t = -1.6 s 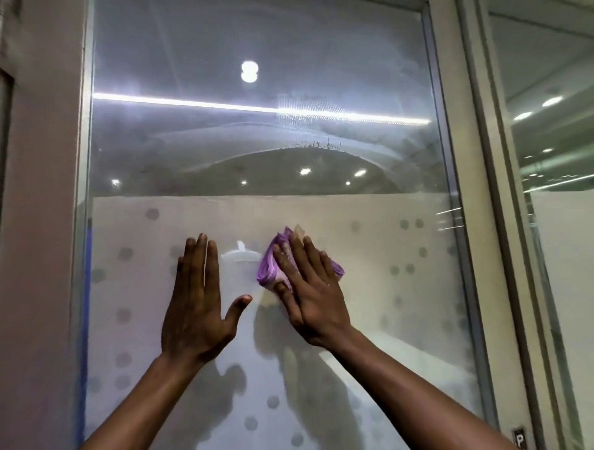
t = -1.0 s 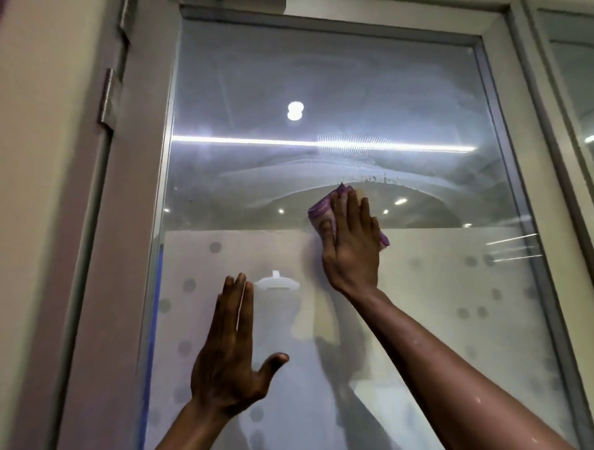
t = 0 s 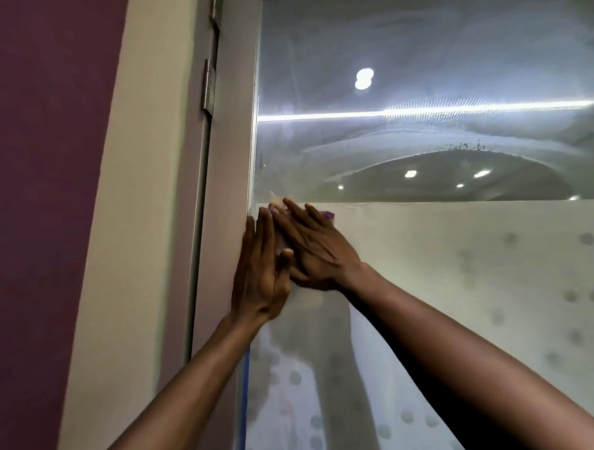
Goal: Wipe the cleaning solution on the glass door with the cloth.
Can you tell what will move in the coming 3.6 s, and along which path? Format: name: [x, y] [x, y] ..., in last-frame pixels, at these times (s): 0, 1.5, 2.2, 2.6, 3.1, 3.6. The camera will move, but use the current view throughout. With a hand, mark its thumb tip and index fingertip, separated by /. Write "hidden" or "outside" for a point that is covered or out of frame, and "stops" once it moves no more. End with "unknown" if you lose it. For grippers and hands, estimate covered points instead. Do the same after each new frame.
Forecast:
purple cloth: [295, 227] [380, 300] [540, 295] [460, 436] outside [454, 196]
left hand: [289, 246]/[268, 213] [339, 316]/[321, 274] [349, 326]/[326, 280] [355, 327]/[328, 280] [327, 338]/[303, 295] [338, 333]/[311, 295]
right hand: [281, 251]/[277, 208] [367, 323]/[367, 283] [512, 304]/[542, 270] outside/[436, 422] outside [444, 212]/[451, 174]

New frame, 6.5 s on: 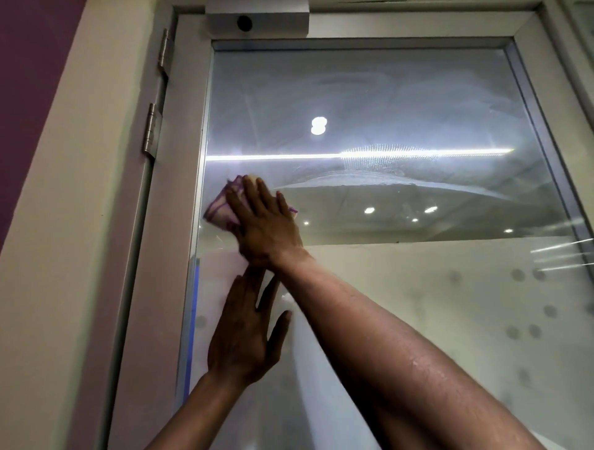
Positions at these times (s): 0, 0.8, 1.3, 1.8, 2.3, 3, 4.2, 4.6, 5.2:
purple cloth: [241, 206] [525, 192] [377, 195] [577, 194] [453, 207] [288, 400] [489, 420] outside outside
left hand: [283, 306]/[268, 272] [291, 308]/[276, 262] [289, 278]/[267, 254] [292, 276]/[270, 246] [297, 279]/[276, 246] [281, 449]/[271, 388] outside/[287, 397] outside/[279, 406] outside
right hand: [231, 224]/[230, 187] [504, 195]/[533, 176] [367, 210]/[371, 177] [561, 198]/[590, 177] [433, 210]/[451, 183] outside/[254, 416] [483, 412]/[502, 393] outside/[280, 432] outside

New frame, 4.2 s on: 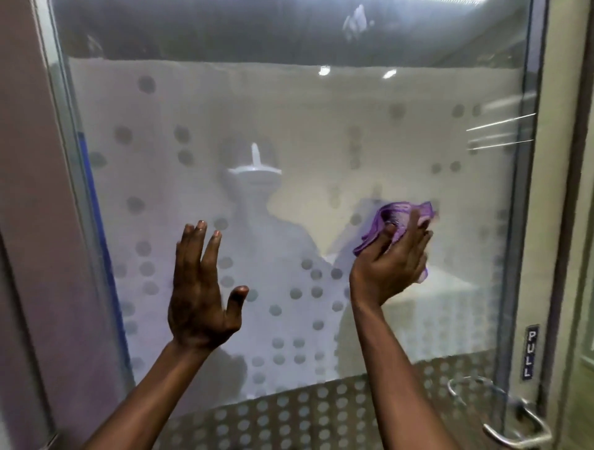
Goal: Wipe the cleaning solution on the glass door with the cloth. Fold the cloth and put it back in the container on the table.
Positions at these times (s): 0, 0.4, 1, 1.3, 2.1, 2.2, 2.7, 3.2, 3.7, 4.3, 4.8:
purple cloth: [397, 236] [243, 274] outside outside outside outside outside outside outside outside outside
left hand: [244, 276]/[214, 229] [228, 288]/[205, 236] outside outside outside outside outside outside outside outside outside
right hand: [394, 229]/[413, 216] [214, 286]/[211, 260] outside outside outside outside outside outside outside outside unknown

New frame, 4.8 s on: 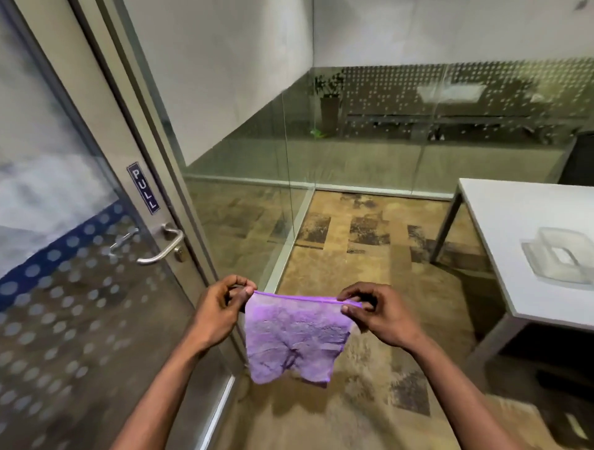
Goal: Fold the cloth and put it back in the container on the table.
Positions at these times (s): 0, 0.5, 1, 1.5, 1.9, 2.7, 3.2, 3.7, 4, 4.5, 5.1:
purple cloth: [297, 336] [385, 326] [488, 299] [564, 293] [557, 219] [518, 215] [563, 214] outside outside outside [577, 235]
left hand: [250, 289]/[253, 293] [376, 291]/[380, 292] [466, 291]/[485, 259] [541, 281]/[546, 271] [543, 212]/[545, 215] [505, 218]/[497, 200] [538, 221]/[541, 206] [576, 211]/[572, 211] [577, 210]/[585, 213] [582, 232]/[577, 228] [562, 236]/[551, 227]
right hand: [342, 308]/[340, 300] [390, 297]/[386, 294] [482, 288]/[479, 278] [579, 259]/[574, 244] [588, 203]/[568, 199] [522, 211]/[520, 205] [562, 216]/[565, 202] outside outside outside/[589, 224] [593, 239]/[585, 239]

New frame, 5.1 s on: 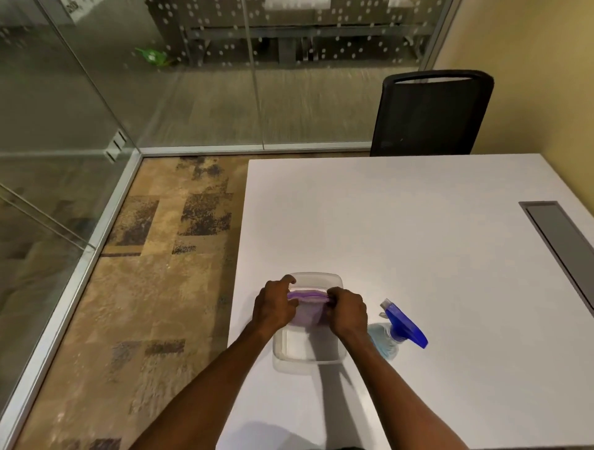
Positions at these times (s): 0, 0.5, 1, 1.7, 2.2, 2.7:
purple cloth: [309, 306] [314, 295] [313, 304] stops
spray bottle with blue trigger: [392, 332] [392, 332] [392, 332] [384, 334] [343, 300] [311, 328]
left hand: [298, 301]/[294, 281] [304, 308]/[302, 288] [317, 320]/[315, 302] [378, 337]/[372, 313] [322, 314]/[318, 289] [299, 342]/[295, 323]
right hand: [333, 306]/[327, 303] [317, 311]/[316, 304] [323, 334]/[321, 340] [373, 349]/[385, 335] [337, 327]/[345, 303] [311, 350]/[315, 324]

